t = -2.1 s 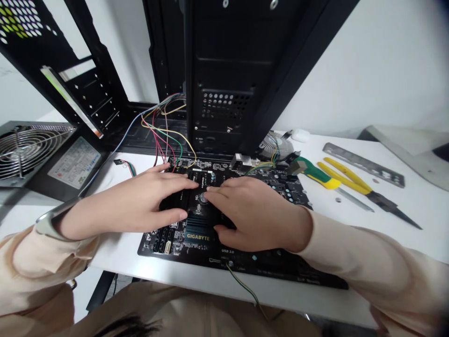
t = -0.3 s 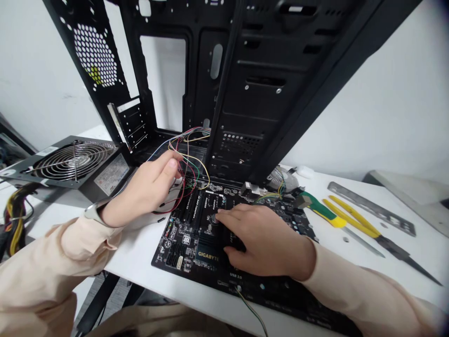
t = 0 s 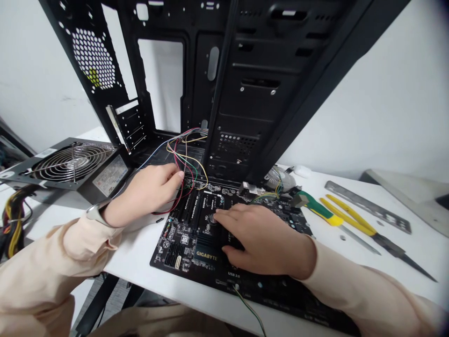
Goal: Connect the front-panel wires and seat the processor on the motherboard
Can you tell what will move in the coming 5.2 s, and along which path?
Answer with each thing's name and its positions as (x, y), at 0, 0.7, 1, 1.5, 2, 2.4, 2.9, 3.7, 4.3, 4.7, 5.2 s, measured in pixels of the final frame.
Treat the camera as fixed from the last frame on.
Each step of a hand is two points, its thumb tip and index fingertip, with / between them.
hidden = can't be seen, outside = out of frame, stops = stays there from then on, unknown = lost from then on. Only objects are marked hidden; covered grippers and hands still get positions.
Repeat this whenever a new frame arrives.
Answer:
bundle of multicolored front-panel wires: (184, 164) (184, 165) (184, 164) (184, 161) (186, 156) (185, 155) (185, 157) (182, 159) (161, 149) (160, 149) (158, 144)
left hand: (183, 171)/(174, 185) (187, 181)/(178, 193) (188, 184)/(179, 192) (187, 192)/(189, 175) (190, 189)/(193, 175) (186, 189)/(194, 171) (196, 187)/(195, 174) (192, 186)/(194, 176) (164, 150)/(167, 150) (163, 150)/(164, 150) (158, 151)/(161, 153)
right hand: (224, 246)/(216, 225) (224, 246)/(217, 227) (224, 245)/(217, 226) (222, 246)/(216, 226) (220, 243)/(212, 215) (231, 239)/(220, 219) (203, 192)/(201, 164) (198, 173)/(204, 155) (174, 164)/(171, 162) (171, 172)/(169, 171) (170, 179)/(166, 156)

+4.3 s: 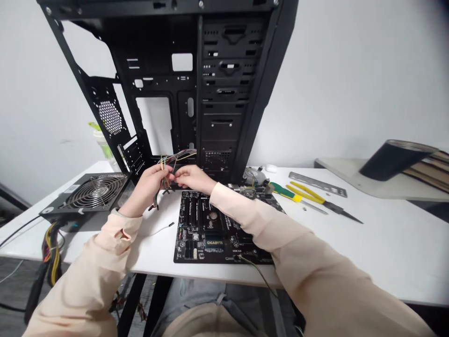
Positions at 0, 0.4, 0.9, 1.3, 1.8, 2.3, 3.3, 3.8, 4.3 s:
bundle of multicolored front-panel wires: (166, 170) (165, 171) (163, 167) (160, 164) (167, 170) (170, 172) (162, 172) (160, 169) (154, 166)
left hand: (171, 170)/(172, 170) (170, 171)/(170, 170) (165, 172)/(167, 173) (161, 170)/(161, 174) (165, 171)/(163, 174) (179, 187)/(169, 190) (171, 172)/(165, 178) (163, 166)/(163, 169) (158, 162)/(157, 167)
right hand: (177, 180)/(175, 178) (175, 187)/(173, 186) (175, 193)/(168, 176) (178, 189)/(167, 188) (185, 179)/(170, 168) (178, 187)/(168, 183) (171, 195)/(168, 194) (171, 179)/(168, 183) (182, 185)/(182, 189)

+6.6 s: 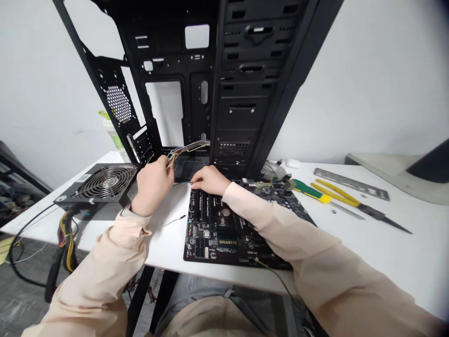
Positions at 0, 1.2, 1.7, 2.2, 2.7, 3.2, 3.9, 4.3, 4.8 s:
bundle of multicolored front-panel wires: (171, 160) (171, 162) (172, 164) (176, 167) (177, 164) (179, 165) (182, 166) stops
left hand: (170, 164)/(167, 169) (170, 165)/(169, 170) (170, 172)/(168, 175) (179, 173)/(180, 180) (185, 174)/(183, 179) (189, 176)/(186, 183) (191, 176)/(194, 181) (191, 180)/(192, 183) (190, 179)/(188, 182)
right hand: (192, 187)/(188, 186) (192, 188)/(188, 189) (193, 188)/(190, 191) (193, 188)/(191, 192) (191, 181)/(188, 186) (187, 182)/(189, 182) (196, 182)/(195, 180) (197, 185)/(195, 184) (196, 186)/(195, 191)

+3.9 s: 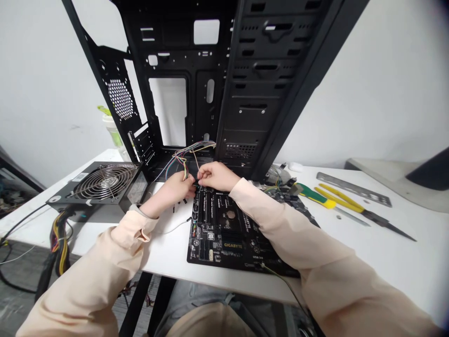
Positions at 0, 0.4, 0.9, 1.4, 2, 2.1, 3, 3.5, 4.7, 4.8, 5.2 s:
left hand: (194, 177)/(197, 182) (194, 181)/(196, 185) (194, 180)/(191, 184) (190, 174)/(192, 177) (191, 174)/(194, 177) (190, 174)/(193, 177) (193, 174)/(193, 178) (194, 174)/(195, 178) (199, 170)/(189, 177) (199, 169)/(190, 175) (185, 162)/(186, 166)
right hand: (199, 183)/(199, 181) (200, 186)/(198, 186) (199, 188)/(198, 193) (198, 190)/(199, 194) (197, 190)/(199, 193) (196, 190)/(200, 192) (199, 189)/(199, 194) (200, 188)/(199, 191) (184, 189)/(192, 196) (186, 188)/(192, 195) (197, 166)/(196, 171)

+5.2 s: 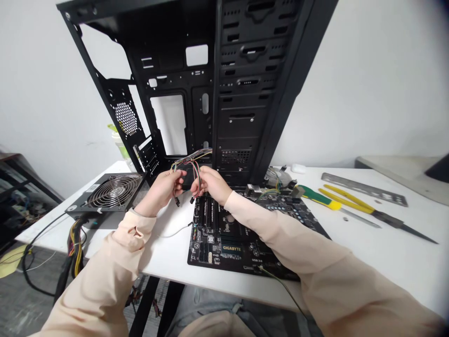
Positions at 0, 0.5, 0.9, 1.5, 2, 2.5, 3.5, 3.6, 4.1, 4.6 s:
bundle of multicolored front-panel wires: (184, 171) (183, 171) (181, 171) (176, 166) (191, 171) (187, 171) stops
left hand: (184, 170)/(185, 174) (178, 167)/(180, 169) (175, 162)/(177, 166) (168, 158)/(173, 165) (208, 196)/(204, 203) (198, 185)/(196, 189) (204, 188)/(202, 192) (203, 187)/(203, 192) (203, 185)/(198, 186) (201, 183)/(202, 187)
right hand: (196, 174)/(195, 178) (191, 174)/(186, 181) (185, 200)/(186, 203) (184, 196)/(182, 199) (196, 169)/(192, 177) (192, 180)/(190, 179) (198, 181)/(197, 188) (199, 181)/(197, 187) (201, 176)/(197, 181) (199, 179)/(197, 185)

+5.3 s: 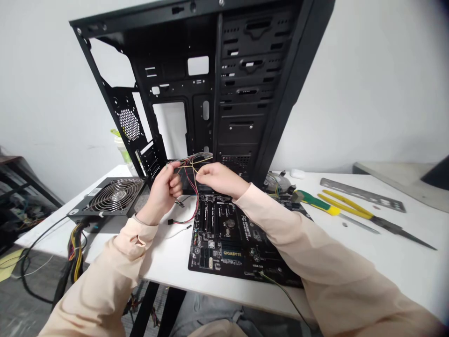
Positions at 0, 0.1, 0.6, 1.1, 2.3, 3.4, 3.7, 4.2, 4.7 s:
left hand: (178, 162)/(179, 167) (182, 166)/(180, 170) (206, 192)/(200, 194) (200, 179)/(197, 191) (192, 183)/(194, 195) (192, 184)/(194, 196) (190, 177)/(194, 186) (188, 173)/(190, 177) (192, 178)/(192, 182)
right hand: (196, 177)/(200, 181) (196, 180)/(197, 183) (200, 165)/(197, 159) (192, 187)/(190, 183) (197, 192)/(202, 182) (201, 201)/(199, 203) (201, 202)/(197, 205) (197, 204)/(194, 207) (203, 176)/(202, 166)

